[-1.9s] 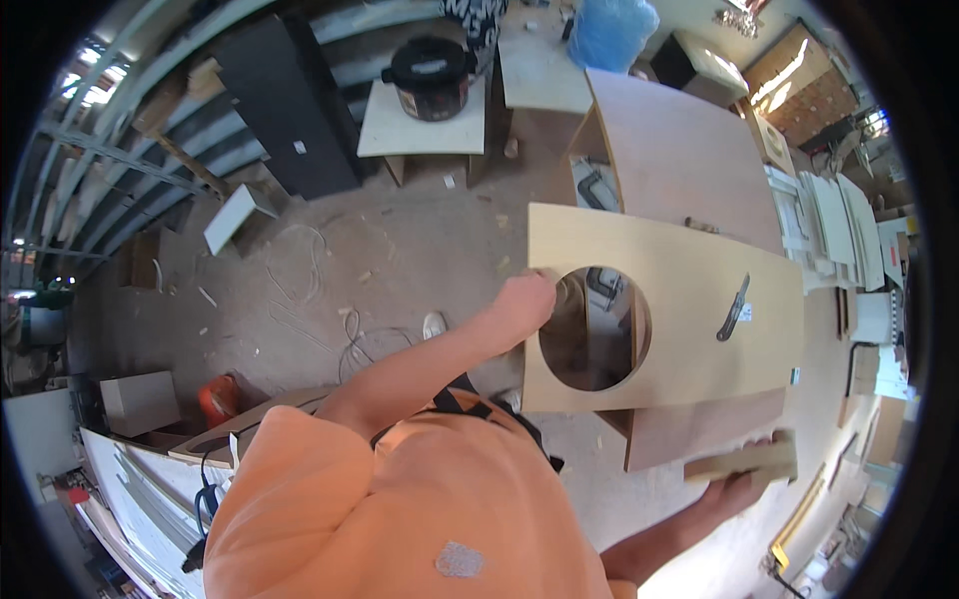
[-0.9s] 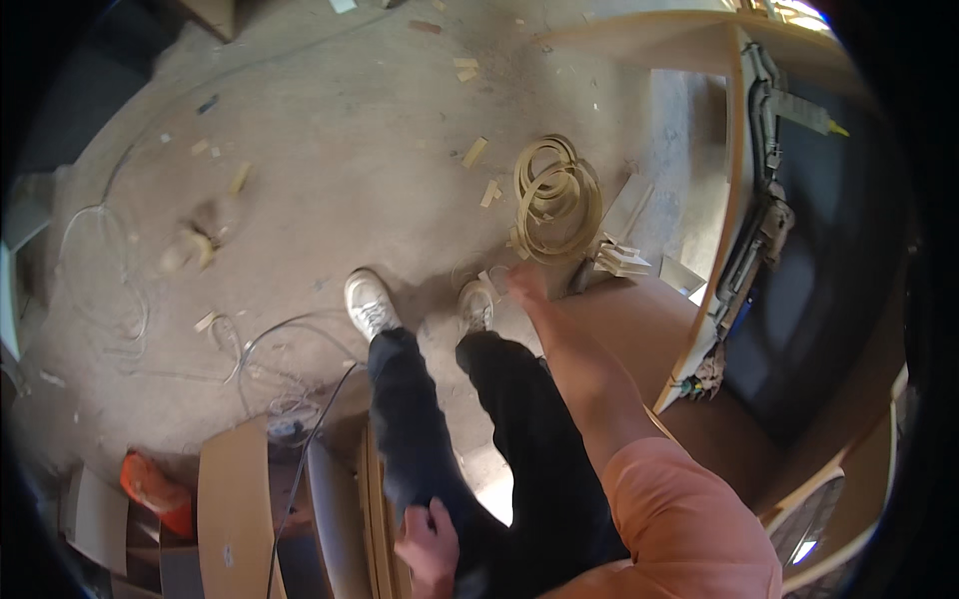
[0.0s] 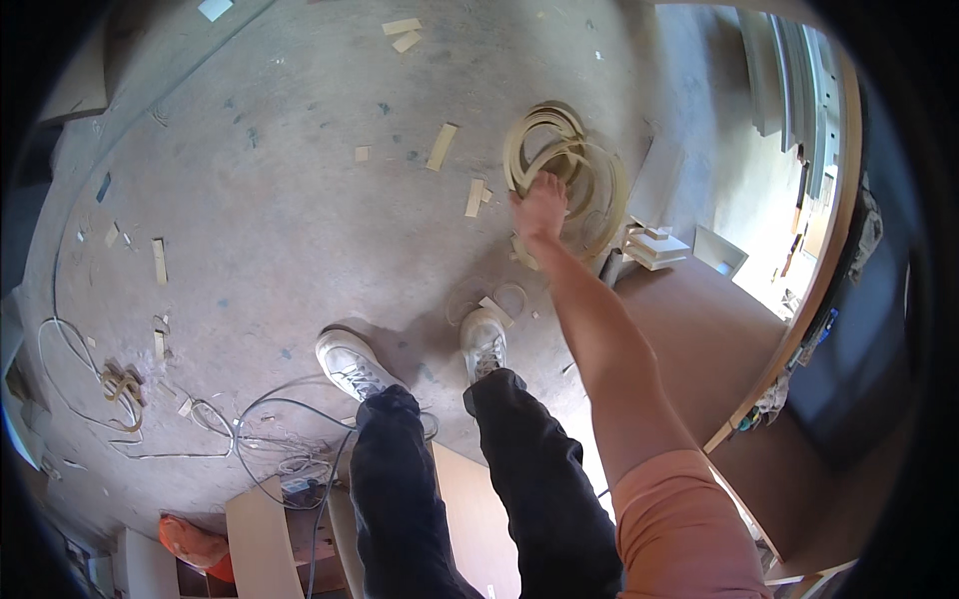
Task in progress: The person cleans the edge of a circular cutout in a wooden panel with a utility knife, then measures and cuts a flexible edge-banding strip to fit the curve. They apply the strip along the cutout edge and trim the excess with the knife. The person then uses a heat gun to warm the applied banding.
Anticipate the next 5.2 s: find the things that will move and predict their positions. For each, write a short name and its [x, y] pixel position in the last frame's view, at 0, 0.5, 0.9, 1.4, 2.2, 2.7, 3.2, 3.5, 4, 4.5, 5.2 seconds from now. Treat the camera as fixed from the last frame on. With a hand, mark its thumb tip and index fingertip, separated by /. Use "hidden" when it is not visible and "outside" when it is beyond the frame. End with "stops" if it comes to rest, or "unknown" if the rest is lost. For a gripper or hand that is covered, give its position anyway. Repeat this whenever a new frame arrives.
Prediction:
large roll of beige edge banding: [563, 177] [461, 221] hidden hidden hidden hidden hidden hidden hidden hidden hidden
left hand: outside [424, 594]/outside unknown
right hand: [512, 192]/[535, 179] [420, 331]/[443, 313] unknown

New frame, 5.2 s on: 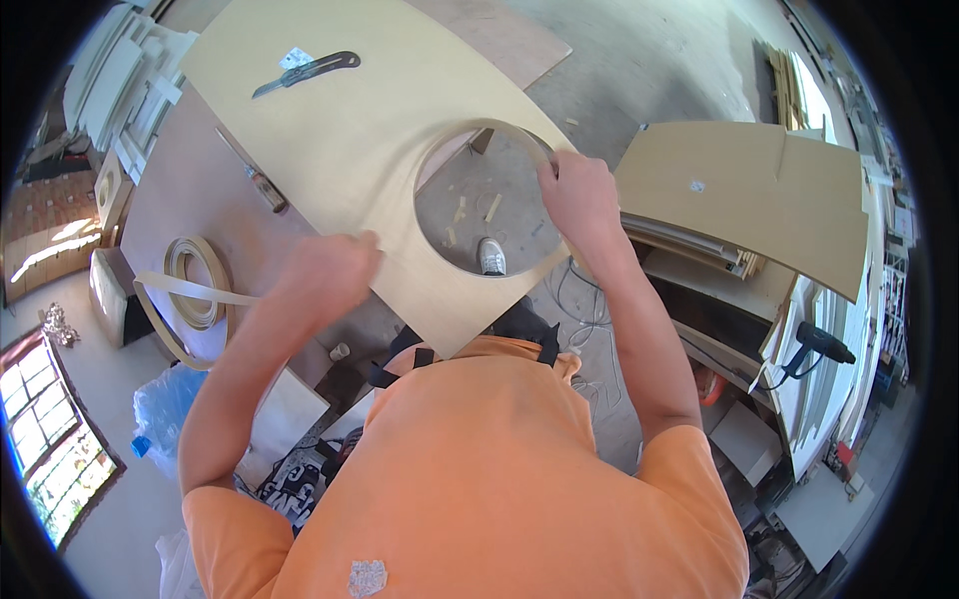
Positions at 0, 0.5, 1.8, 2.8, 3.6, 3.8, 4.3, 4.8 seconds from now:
beige edge-banding strip: [442, 132] [459, 140] [472, 133] [433, 150] [423, 166] [422, 162] [414, 176] [414, 180]
left hand: [369, 259]/[355, 257] [420, 270]/[418, 265] [451, 266]/[439, 268] [437, 358]/[423, 356] [509, 316]/[492, 315] [458, 362]/[445, 357] [497, 327]/[493, 323] [497, 321]/[492, 320]
right hand: [553, 172]/[559, 170] [543, 170]/[547, 158] [503, 206]/[512, 185] [426, 199]/[428, 177] [476, 237]/[440, 230] [476, 235]/[439, 229] [474, 247]/[448, 225] [531, 288]/[504, 292]

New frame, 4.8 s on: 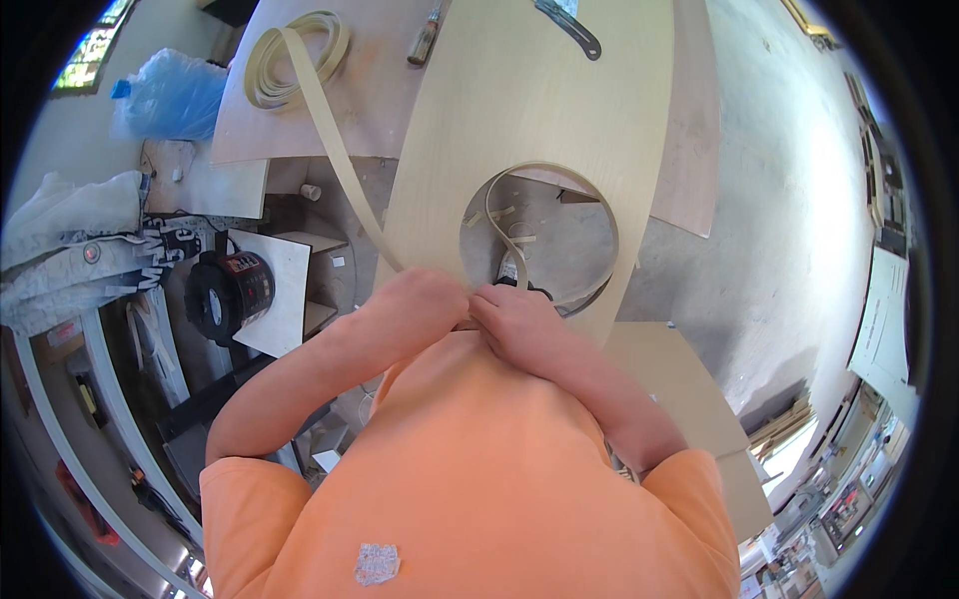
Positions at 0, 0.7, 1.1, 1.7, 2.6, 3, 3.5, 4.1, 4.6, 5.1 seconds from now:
beige edge-banding strip: [517, 166] [501, 176] [495, 177] [490, 181] [478, 187] [479, 184] [486, 178] [493, 173] [494, 173] [486, 178]
left hand: [439, 315]/[437, 310] [375, 347]/[354, 346] [357, 326]/[335, 323] [422, 388]/[407, 386] [543, 383]/[531, 401] [587, 344]/[574, 356] [597, 321]/[586, 329] [486, 297]/[482, 307] [477, 281]/[467, 296] [559, 329]/[551, 340]
right hand: [487, 325]/[469, 304] [496, 285]/[499, 259] [481, 247]/[476, 241] [475, 242]/[474, 238] [495, 273]/[482, 250] [487, 271]/[474, 254] [516, 284]/[496, 281] [506, 292]/[490, 286] [505, 304]/[489, 289] [543, 297]/[531, 290]

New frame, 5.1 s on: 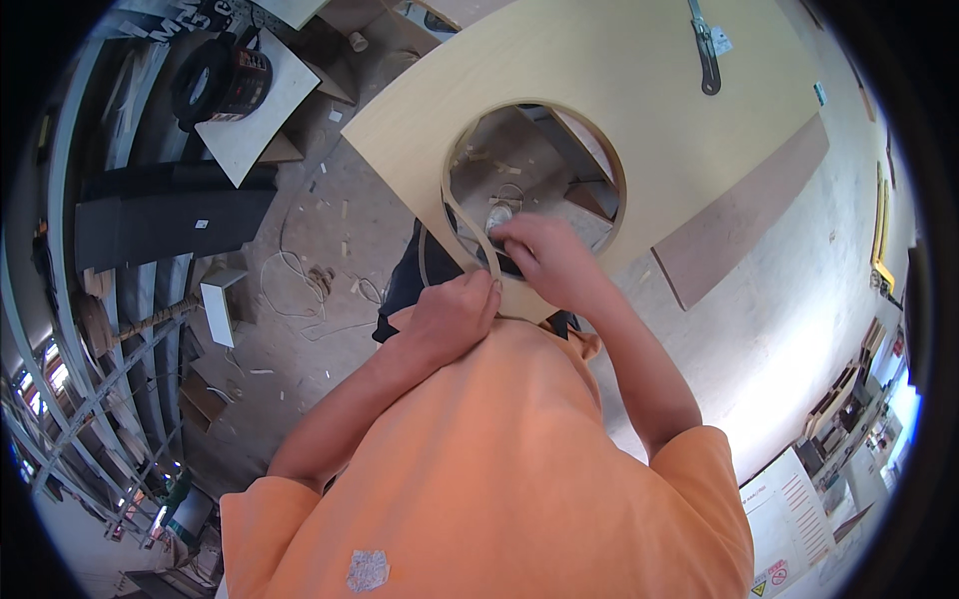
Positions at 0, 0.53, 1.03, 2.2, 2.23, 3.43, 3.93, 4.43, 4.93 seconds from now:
left hand: [497, 286]/[482, 292] [502, 279]/[490, 282] [487, 261]/[474, 268] [447, 205]/[430, 208] [447, 203]/[430, 206] [447, 188]/[433, 206] [451, 185]/[438, 207] [449, 283]/[446, 278] [456, 304]/[454, 302]
right hand: [504, 244]/[496, 231] [509, 302]/[504, 263] [509, 265]/[499, 234] [493, 241]/[495, 235] [493, 241]/[495, 236] [492, 293]/[489, 254] [465, 279]/[487, 274] stops

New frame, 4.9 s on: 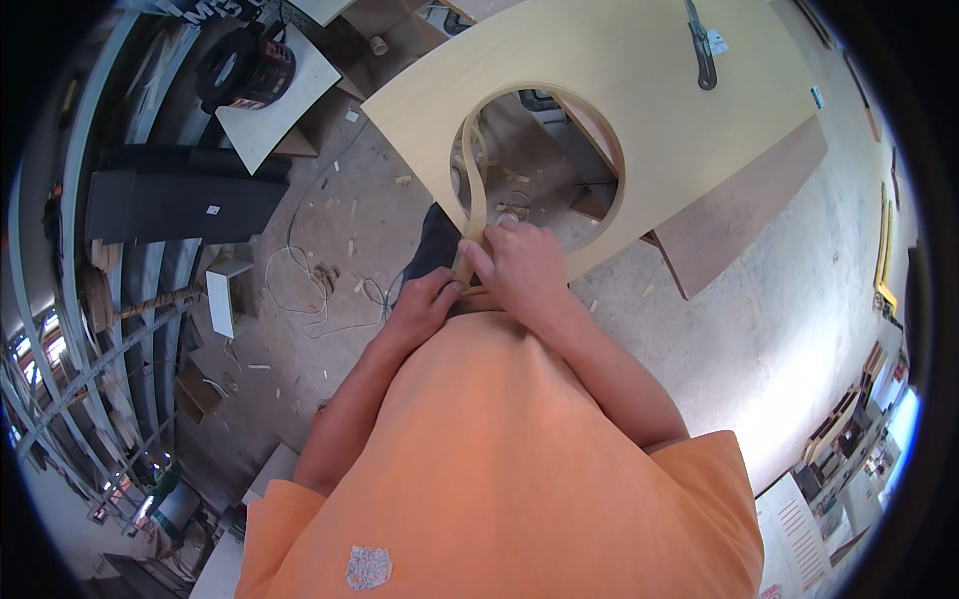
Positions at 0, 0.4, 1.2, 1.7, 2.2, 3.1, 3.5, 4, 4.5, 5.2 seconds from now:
large roll of beige edge banding: hidden hidden [393, 103] [393, 103] [393, 103] [393, 103] [393, 103] [393, 103] [393, 103] [412, 79]
beige edge-banding strip: [524, 87] [527, 86] [353, 33] [230, 69] [199, 90] [203, 85] [178, 104] [187, 130] [376, 98] hidden
dark-handled utility knife: [701, 46] [701, 46] [679, 60] [229, 275] [225, 293] [255, 244] [186, 286] [196, 312] [235, 317] [833, 406]
left hand: [458, 284]/[456, 284] [440, 295]/[440, 304] [282, 281]/[291, 299] [228, 256]/[233, 274] [218, 269]/[223, 282] [210, 279]/[220, 294] [221, 297]/[220, 288] [218, 317]/[208, 306] [255, 229]/[261, 240] [314, 34]/[306, 39]
right hand: [470, 247]/[496, 252] [487, 235]/[511, 236] [680, 69]/[680, 66] [296, 288]/[266, 263] [285, 303]/[254, 271] [272, 222]/[296, 233] [212, 210]/[225, 243] [214, 249]/[229, 274] [250, 283]/[244, 272] unknown

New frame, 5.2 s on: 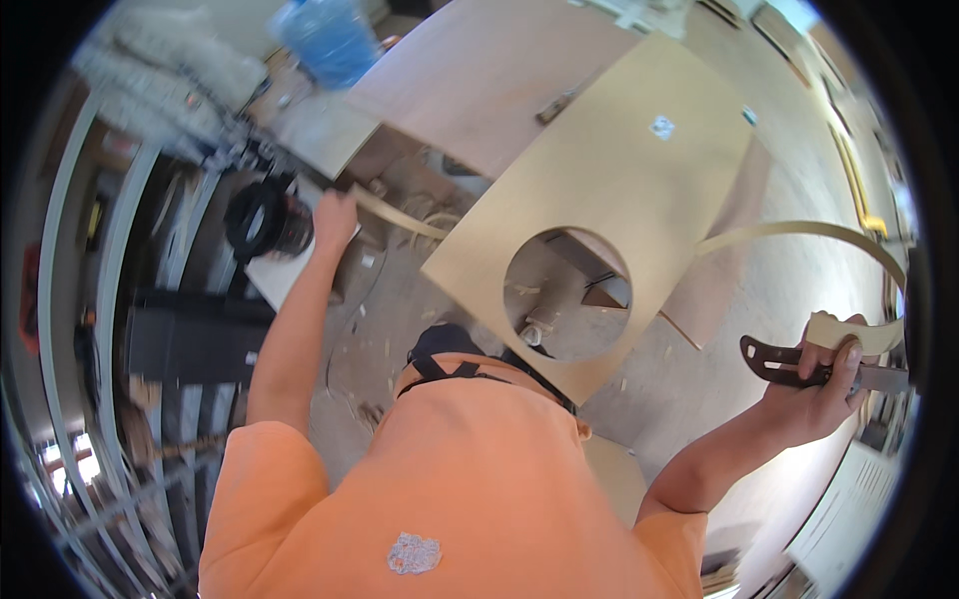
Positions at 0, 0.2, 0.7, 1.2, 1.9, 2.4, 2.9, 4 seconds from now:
beige edge-banding strip: [832, 232] [850, 242] [717, 145] [699, 201] [704, 151] [384, 37] outside [443, 366]
dark-handled utility knife: [817, 367] [786, 419] [602, 321] [560, 320] [561, 328] [653, 263] [692, 231] [673, 277]
left hand: [348, 196]/[339, 201] [385, 168]/[380, 172] [501, 204]/[506, 219] [477, 241]/[489, 213] [449, 223]/[452, 219] [198, 46]/[200, 59] [232, 35]/[253, 25] [375, 365]/[370, 336]
right hand: [855, 342]/[844, 346] [836, 367]/[827, 365] [579, 231]/[571, 256] [569, 235]/[553, 256] [512, 266]/[505, 293] [482, 251]/[475, 245] [636, 211]/[661, 225] [372, 388]/[369, 375]

